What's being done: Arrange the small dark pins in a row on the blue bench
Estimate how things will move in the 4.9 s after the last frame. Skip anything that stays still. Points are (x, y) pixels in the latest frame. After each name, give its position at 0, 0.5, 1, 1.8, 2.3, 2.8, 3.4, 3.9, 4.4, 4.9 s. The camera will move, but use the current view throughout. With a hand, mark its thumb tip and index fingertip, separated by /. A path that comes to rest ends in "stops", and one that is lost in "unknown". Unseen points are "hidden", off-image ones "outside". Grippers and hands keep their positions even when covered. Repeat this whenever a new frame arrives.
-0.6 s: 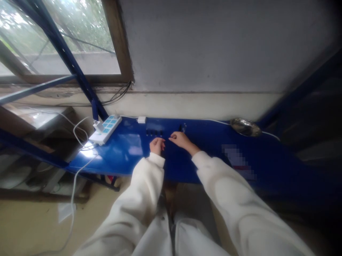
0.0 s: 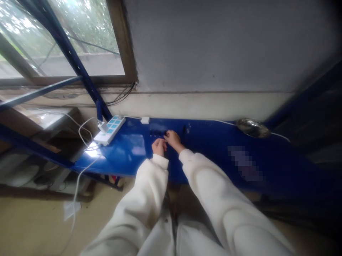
small dark pin: (165, 134) (171, 139) (178, 143) (179, 143) (179, 142) (176, 143) (174, 147) (186, 133) stops
left hand: (163, 139)/(165, 142) (172, 139)/(168, 136) (178, 145)/(178, 142) (175, 142)/(174, 144) (171, 138)/(171, 143) (174, 141)/(172, 143) stops
right hand: (165, 137)/(166, 136) (173, 140)/(172, 141) (183, 141)/(181, 145) (183, 141)/(182, 148) (187, 140)/(185, 146) (178, 144)/(177, 144) (174, 148)/(173, 146) (184, 135)/(185, 136) stops

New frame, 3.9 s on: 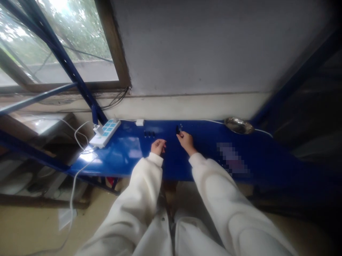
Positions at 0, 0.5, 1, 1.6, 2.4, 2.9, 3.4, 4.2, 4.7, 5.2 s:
small dark pin: (154, 134) (154, 134) (154, 134) (154, 134) (154, 135) (154, 135) (170, 142) (171, 143) (170, 143) (168, 145)
left hand: (165, 140)/(165, 142) (166, 141)/(166, 143) (166, 141)/(166, 143) (166, 141)/(166, 143) (157, 140)/(152, 129) (156, 136)/(154, 134) (169, 141)/(169, 140) (168, 141)/(167, 142) (170, 144)/(167, 143) (166, 141)/(168, 144)
right hand: (177, 135)/(178, 136) (177, 135)/(177, 136) (179, 136)/(179, 135) (180, 135)/(181, 135) (178, 140)/(177, 139) (177, 140)/(175, 140) (176, 140)/(174, 143) (177, 140)/(176, 147) (173, 143)/(173, 144) (169, 147)/(168, 146)

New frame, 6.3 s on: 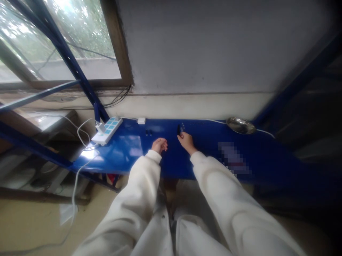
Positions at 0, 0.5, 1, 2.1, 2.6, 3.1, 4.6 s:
small dark pin: (151, 133) (151, 133) (151, 133) (151, 133) (151, 133) (151, 133) (167, 139)
left hand: (167, 139)/(165, 141) (166, 139)/(166, 141) (166, 139)/(165, 141) (167, 139)/(165, 141) (167, 139)/(165, 141) (157, 139)/(151, 129) (166, 140)/(166, 139)
right hand: (178, 136)/(179, 138) (178, 137)/(179, 137) (181, 137)/(183, 138) (183, 137)/(184, 135) (185, 142)/(185, 138) (183, 142)/(181, 140) (171, 137)/(170, 142)

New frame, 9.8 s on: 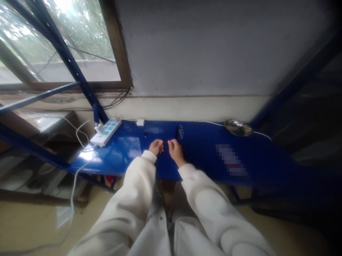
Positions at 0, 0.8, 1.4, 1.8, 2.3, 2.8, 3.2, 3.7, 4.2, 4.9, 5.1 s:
small dark pin: (165, 142) (163, 142) (162, 142) (162, 142) (162, 142) (162, 141) (161, 141) (164, 141) (164, 141) (176, 138) (176, 139)
left hand: (163, 140)/(162, 144) (160, 138)/(161, 146) (159, 137)/(159, 145) (157, 137)/(158, 144) (159, 137)/(159, 142) (162, 140)/(162, 139) (159, 138)/(158, 142) (163, 141)/(161, 142) (165, 142)/(162, 143) (176, 142)/(174, 141) (177, 141)/(175, 140)
right hand: (169, 142)/(169, 145) (168, 143)/(167, 145) (168, 143)/(166, 143) (167, 144)/(166, 141) (165, 145)/(164, 143) (168, 144)/(164, 141) (166, 144)/(165, 141) (168, 143)/(166, 140) (169, 143)/(167, 142) (182, 140)/(182, 141) (182, 140)/(182, 141)

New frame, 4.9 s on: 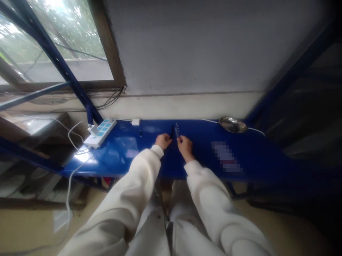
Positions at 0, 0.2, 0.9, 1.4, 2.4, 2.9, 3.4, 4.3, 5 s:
small dark pin: (141, 133) (141, 133) (141, 133) (141, 133) (152, 140) (158, 143) (160, 145) (159, 144) (158, 144)
left hand: (172, 141)/(170, 140) (173, 140)/(171, 139) (173, 142)/(171, 141) (171, 141)/(168, 138) (150, 137)/(150, 140) (154, 140)/(154, 143) (158, 143)/(158, 144) (157, 141)/(153, 149) (154, 140)/(151, 147)
right hand: (178, 139)/(178, 139) (177, 139)/(178, 140) (178, 140)/(178, 140) (178, 140)/(179, 138) (182, 137)/(180, 136) (163, 145)/(163, 142) (164, 143)/(163, 145) (164, 144)/(164, 149) (165, 143)/(164, 144)

